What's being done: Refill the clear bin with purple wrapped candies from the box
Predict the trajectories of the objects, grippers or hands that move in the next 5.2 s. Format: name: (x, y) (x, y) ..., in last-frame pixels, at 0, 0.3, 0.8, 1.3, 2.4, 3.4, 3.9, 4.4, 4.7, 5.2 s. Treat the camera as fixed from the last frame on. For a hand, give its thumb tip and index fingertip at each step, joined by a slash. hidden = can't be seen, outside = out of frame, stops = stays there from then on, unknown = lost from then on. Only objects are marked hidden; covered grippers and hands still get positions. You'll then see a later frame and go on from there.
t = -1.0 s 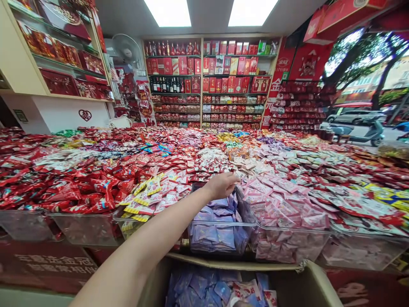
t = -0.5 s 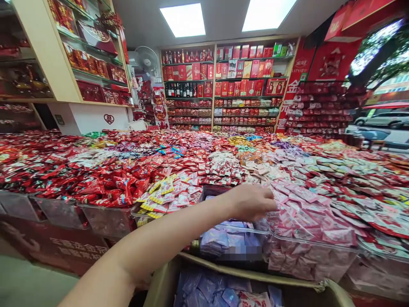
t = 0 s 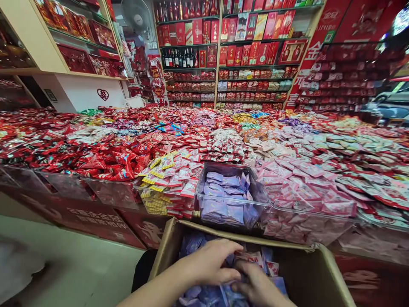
handful of purple wrapped candies: hidden (242, 275) (245, 253) (248, 267) (243, 273) (243, 276) (229, 234) (230, 228) (230, 232) (234, 243)
purple wrapped candy: hidden hidden hidden hidden hidden hidden hidden hidden (236, 228) (233, 171)
left hand: (242, 288)/(249, 257) outside/(250, 252) (252, 269)/(246, 241) (254, 281)/(246, 253) (250, 299)/(253, 265) (253, 303)/(253, 268) (234, 241)/(224, 228) (231, 229)/(223, 222) (236, 243)/(227, 228) (236, 246)/(226, 230)

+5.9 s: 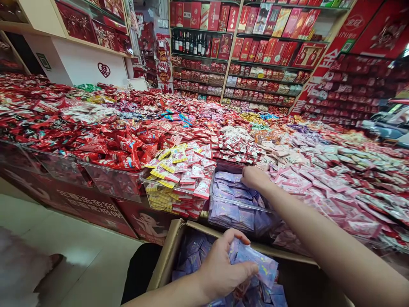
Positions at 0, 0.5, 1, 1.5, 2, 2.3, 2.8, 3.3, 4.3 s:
handful of purple wrapped candies: (254, 262) (245, 241) (245, 240) (242, 234) (242, 250) (238, 244) (241, 253) (242, 255) (248, 242)
purple wrapped candy: hidden hidden hidden (255, 238) (255, 252) (268, 211) (233, 185) hidden hidden
left hand: (257, 269)/(248, 246) (246, 244)/(236, 229) (247, 235)/(235, 223) (240, 228)/(228, 215) (259, 266)/(248, 228) (256, 257)/(246, 230) (255, 266)/(250, 242) (254, 268)/(251, 245) (260, 257)/(246, 223)
right hand: (246, 179)/(245, 177) (249, 207)/(244, 199) (266, 246)/(265, 252) (266, 239)/(263, 242) (261, 254)/(254, 240) (271, 201)/(272, 205) (229, 186)/(232, 183) (231, 188)/(233, 188) (260, 237)/(260, 245)

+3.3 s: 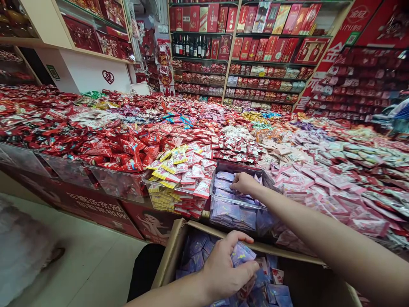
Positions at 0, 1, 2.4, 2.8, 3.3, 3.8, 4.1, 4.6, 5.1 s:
handful of purple wrapped candies: (242, 254) (247, 241) hidden hidden hidden hidden hidden hidden hidden
left hand: (254, 266)/(252, 244) (259, 255)/(246, 222) (255, 260)/(254, 251) (255, 269)/(260, 263) (257, 275)/(262, 270) (257, 276)/(264, 275) (257, 280)/(265, 278) (258, 287)/(263, 287) (256, 295)/(259, 294)
right hand: (232, 188)/(234, 188) (259, 236)/(260, 243) (242, 183)/(239, 184) (245, 185)/(243, 185) (251, 201)/(247, 205) (238, 207)/(239, 207) (235, 209)/(235, 206) (254, 204)/(249, 205) (257, 201)/(254, 201)

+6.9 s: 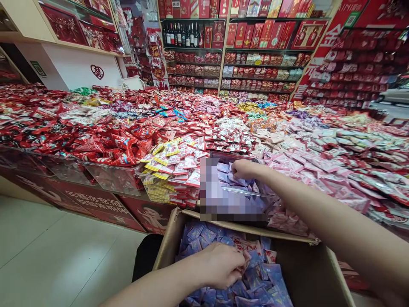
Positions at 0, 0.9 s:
right hand: (235, 177)/(234, 176) (232, 171)/(228, 168)

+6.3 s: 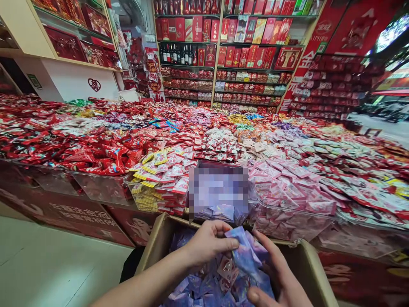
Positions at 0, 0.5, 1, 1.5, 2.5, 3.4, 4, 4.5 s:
handful of purple wrapped candies: (248, 256) (228, 228) (225, 248) (218, 248) (220, 246) (222, 255) (223, 261) (221, 257)
purple wrapped candy: hidden (231, 236) (226, 247) (248, 231) (254, 189) hidden hidden hidden
left hand: (242, 245)/(237, 241) (220, 216)/(227, 217) (225, 230)/(227, 222) (221, 223)/(227, 230) (237, 253)/(235, 238) (239, 266)/(239, 252) (238, 273)/(239, 256) (236, 267)/(234, 257)
right hand: (261, 280)/(263, 238) (242, 230)/(239, 227) (238, 239)/(234, 239) (261, 239)/(261, 231) (259, 198)/(260, 188) (229, 199)/(226, 200) (214, 204)/(216, 199) (214, 199)/(215, 195)

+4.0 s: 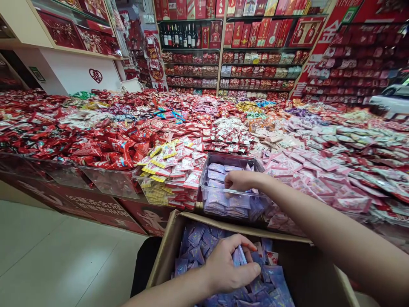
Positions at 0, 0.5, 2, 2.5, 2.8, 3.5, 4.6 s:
handful of purple wrapped candies: (239, 257) (237, 253) (221, 232) (220, 233) (222, 240) (225, 245) (248, 226)
purple wrapped candy: hidden hidden (242, 229) (257, 193) (230, 176) hidden hidden
left hand: (256, 270)/(257, 253) (255, 265)/(251, 253) (240, 230)/(234, 223) (236, 228)/(236, 227) (243, 239)/(242, 238) (244, 243)/(245, 243) (244, 231)/(241, 221)
right hand: (227, 198)/(227, 192) (227, 193)/(227, 188) (250, 233)/(241, 223) (266, 202)/(263, 190) (238, 174)/(232, 172) (230, 188)/(229, 188) (252, 223)/(249, 234)

